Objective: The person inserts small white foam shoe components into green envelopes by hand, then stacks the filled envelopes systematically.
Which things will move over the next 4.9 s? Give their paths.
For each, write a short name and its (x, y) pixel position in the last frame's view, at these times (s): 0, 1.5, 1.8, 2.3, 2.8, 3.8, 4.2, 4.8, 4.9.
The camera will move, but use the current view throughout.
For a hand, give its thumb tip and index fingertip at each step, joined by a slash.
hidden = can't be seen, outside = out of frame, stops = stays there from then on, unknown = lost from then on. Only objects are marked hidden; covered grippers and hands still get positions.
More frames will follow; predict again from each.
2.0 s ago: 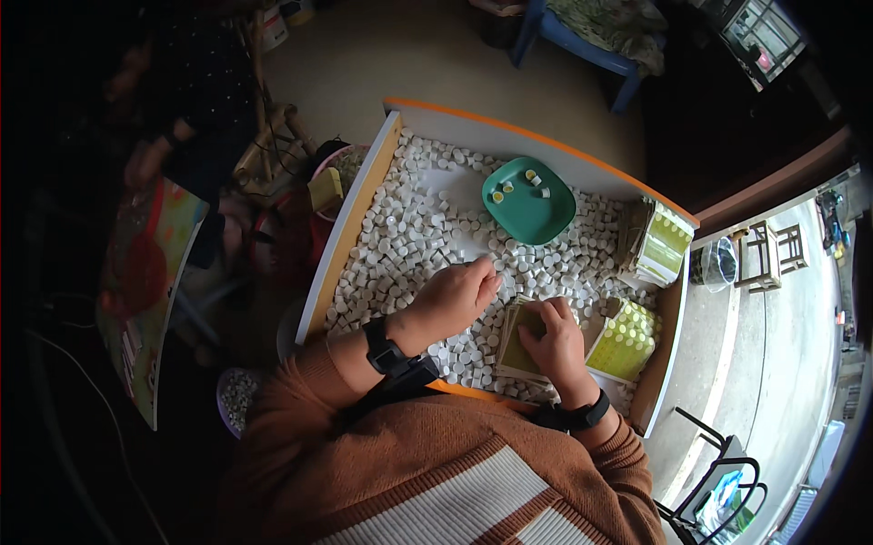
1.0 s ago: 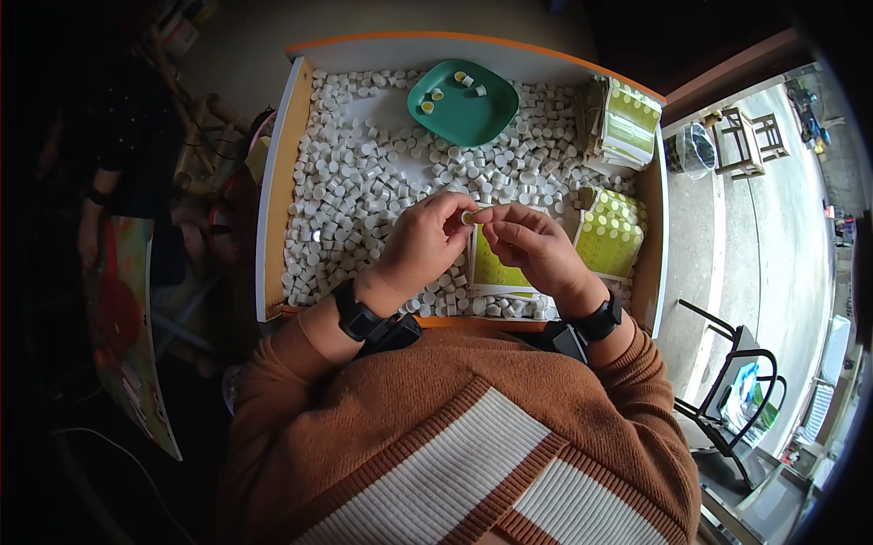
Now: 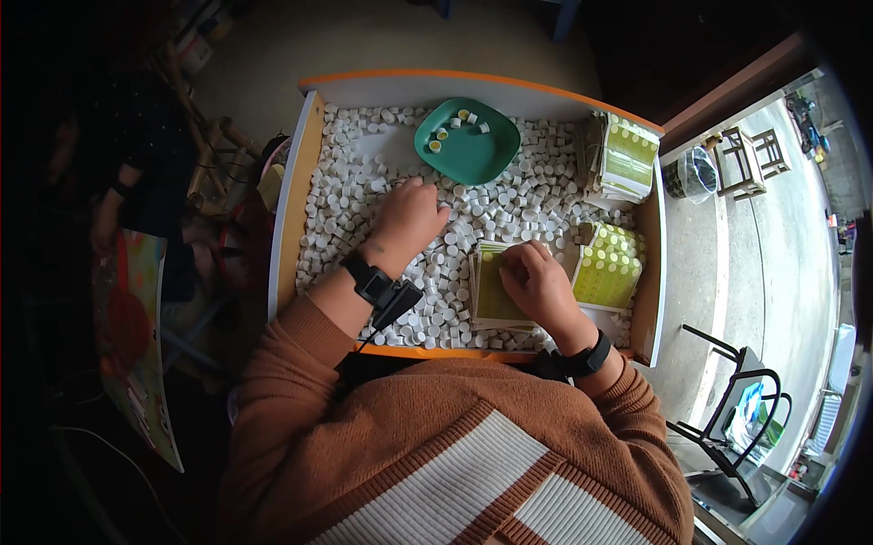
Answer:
small white cap: hidden (477, 254) (470, 247) (453, 122) stops
small white cap: hidden hidden hidden hidden (472, 248) (484, 256) stops
left hand: (442, 209)/(430, 205) (480, 263)/(482, 246) (472, 255)/(475, 240) (447, 214)/(441, 204) (473, 254)/(470, 242) (484, 266)/(484, 249) stops
right hand: (507, 273)/(509, 259) (500, 260)/(485, 253) (495, 262)/(490, 252) (527, 269)/(530, 256) (522, 266)/(523, 253) (507, 264)/(493, 257) (510, 265)/(500, 257) (507, 263)/(492, 256) (508, 264)/(492, 257)

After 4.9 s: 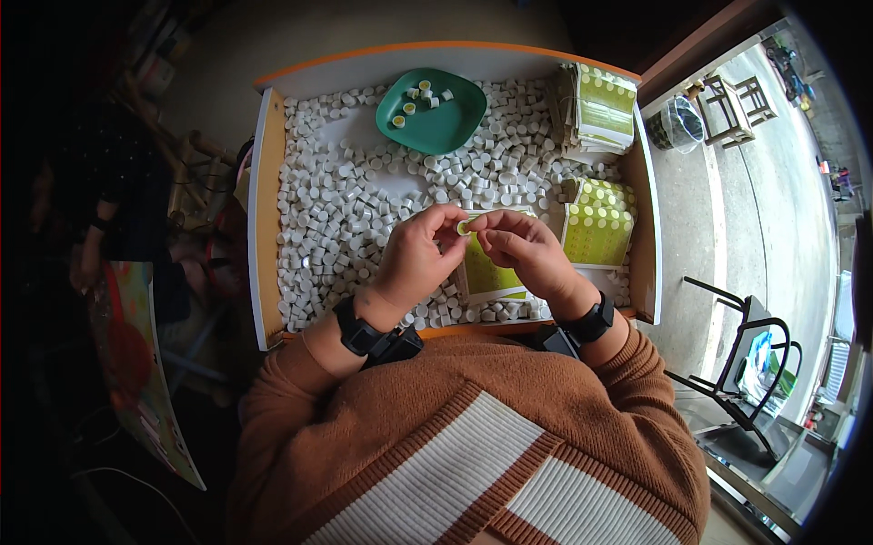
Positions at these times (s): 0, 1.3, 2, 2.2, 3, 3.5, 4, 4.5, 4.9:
green sticker sheet: (490, 268) (490, 268) (490, 268) (490, 268) (490, 268) (490, 268) (490, 268) (490, 268) (506, 254)
small white cap: hidden hidden (454, 207) (467, 228) (459, 221) hidden hidden hidden hidden
left hand: (465, 236)/(465, 218) (445, 207)/(437, 193) (449, 220)/(448, 205) (466, 237)/(468, 217) (462, 230)/(460, 210) (412, 193)/(408, 185) (389, 195)/(386, 185) (487, 240)/(485, 234) (482, 246)/(486, 231)
right hand: (489, 232)/(472, 227) (520, 233)/(518, 218) (507, 229)/(512, 206) (473, 227)/(478, 190) (494, 229)/(468, 221) (498, 231)/(488, 215) (525, 228)/(522, 214) (527, 231)/(529, 216) (528, 226)/(532, 219)

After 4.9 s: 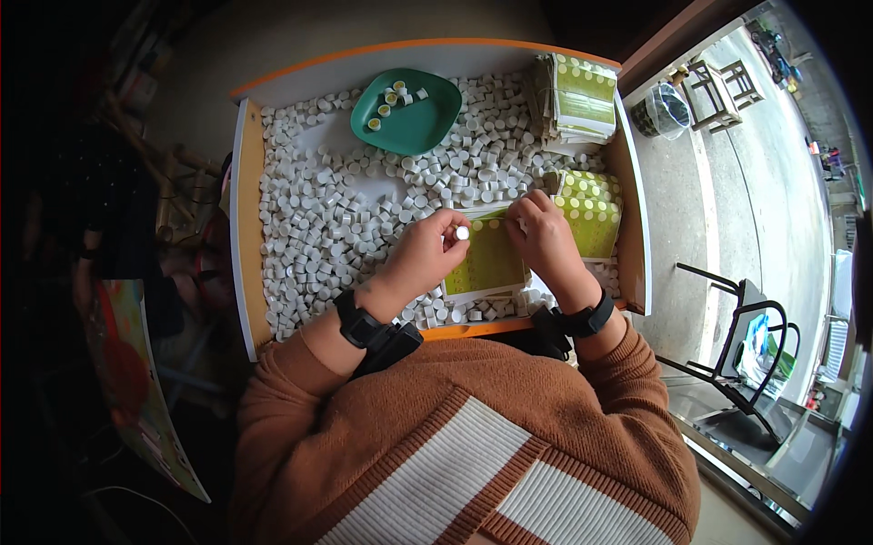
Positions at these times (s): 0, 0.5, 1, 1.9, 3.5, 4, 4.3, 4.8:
green sticker sheet: (486, 253) (485, 254) (472, 259) (472, 259) (477, 240) (477, 237) (481, 228) (471, 235)
left hand: (465, 245)/(468, 229) (466, 245)/(466, 228) (461, 238)/(459, 216) (430, 163)/(431, 150) (468, 224)/(470, 202) (464, 230)/(462, 224) (463, 229)/(462, 217) (454, 231)/(455, 218)
right hand: (511, 222)/(514, 214) (514, 229)/(517, 222) (499, 228)/(483, 223) (485, 247)/(482, 220) (488, 236)/(479, 222) (501, 231)/(503, 212) (495, 226)/(502, 215) (495, 228)/(504, 227)

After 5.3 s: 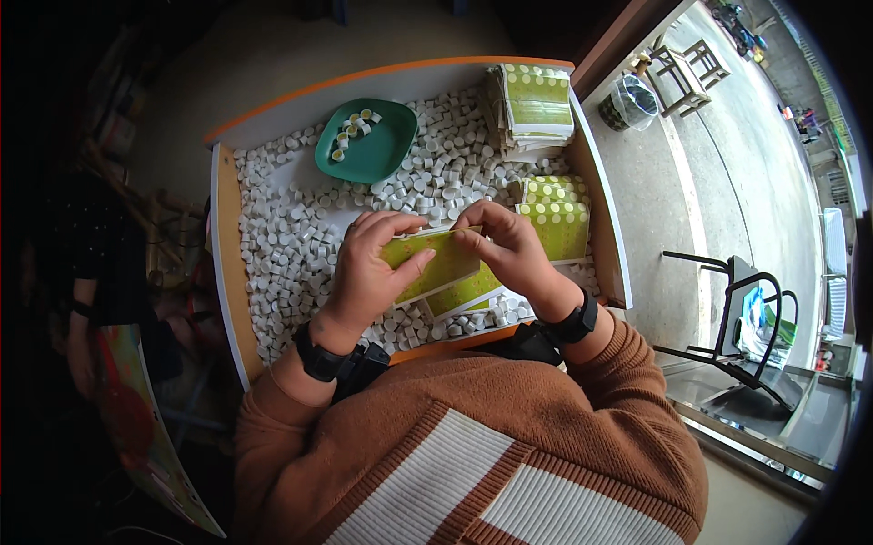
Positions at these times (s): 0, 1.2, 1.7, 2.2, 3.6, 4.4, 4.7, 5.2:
small white cap: hidden hidden hidden hidden hidden (392, 242) (408, 249) (407, 251)
left hand: (425, 243)/(421, 234) (426, 246)/(434, 216) (363, 219)/(355, 212) (387, 236)/(385, 240) (361, 219)/(360, 217) (399, 253)/(397, 239) (410, 258)/(408, 242) (407, 255)/(408, 240)
right hand: (459, 236)/(461, 233) (475, 234)/(475, 210) (443, 261)/(443, 230) (447, 255)/(450, 240) (467, 259)/(462, 236) (461, 252)/(464, 237) (456, 247)/(450, 242) (431, 253)/(413, 250)

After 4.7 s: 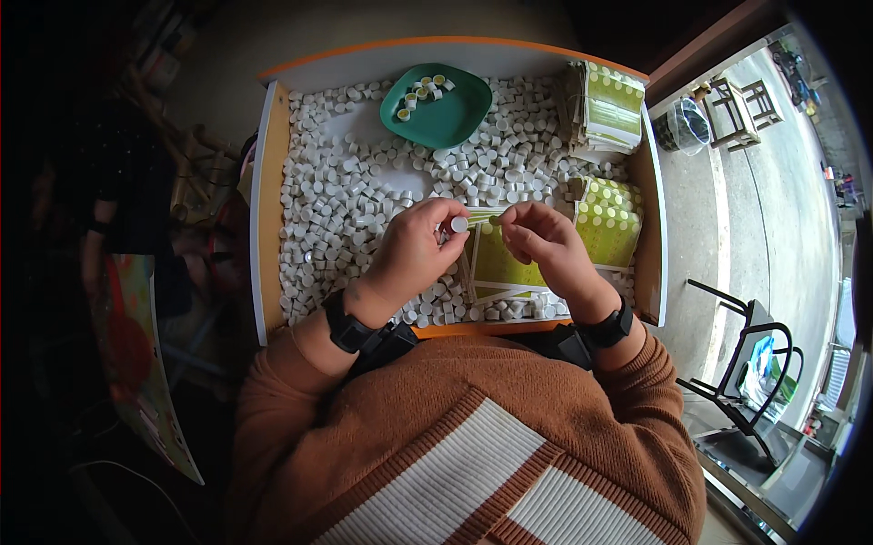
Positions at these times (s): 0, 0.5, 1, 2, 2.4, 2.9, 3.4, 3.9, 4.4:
small white cap: hidden hidden hidden (487, 227) (484, 223) (484, 223) (467, 162) (450, 107) (450, 107)
left hand: (459, 233)/(461, 216) (458, 230)/(462, 214) (402, 186)/(406, 183) (490, 234)/(495, 225) (484, 235)/(487, 216) (483, 231)/(488, 210) (427, 113)/(423, 101) (382, 190)/(380, 178) (485, 237)/(485, 228)
right hand: (509, 230)/(503, 225) (483, 232)/(465, 225) (516, 240)/(515, 223) (516, 242)/(523, 220) (522, 229)/(517, 225) (510, 230)/(496, 226) (516, 234)/(519, 220) (541, 236)/(542, 218) (514, 230)/(515, 217)

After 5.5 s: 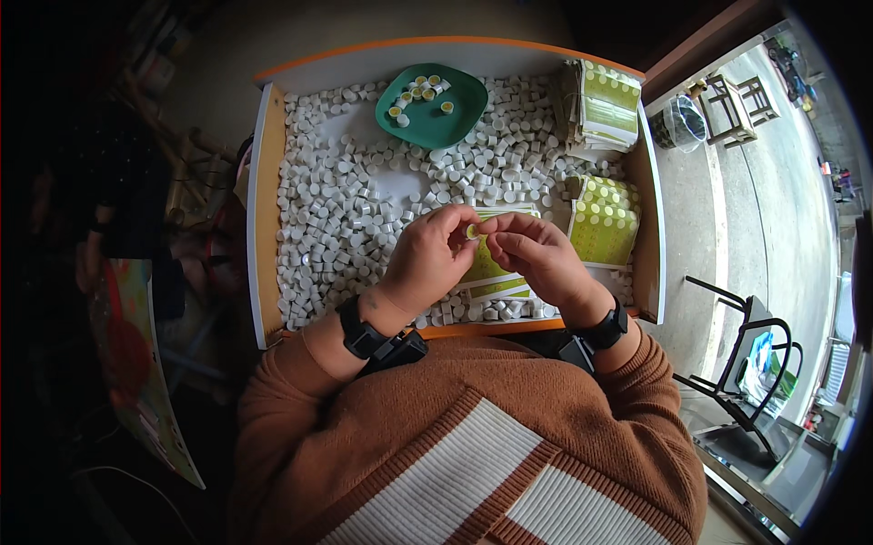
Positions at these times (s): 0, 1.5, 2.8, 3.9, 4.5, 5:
left hand: (473, 240)/(473, 219) (422, 193)/(413, 186) (457, 225)/(453, 206) (446, 135)/(445, 116) (465, 247)/(456, 240) (458, 250)/(451, 242)
right hand: (499, 236)/(480, 228) (535, 232)/(535, 212) (497, 224)/(475, 212) (512, 244)/(514, 227) (512, 258)/(514, 244) (500, 254)/(503, 239)

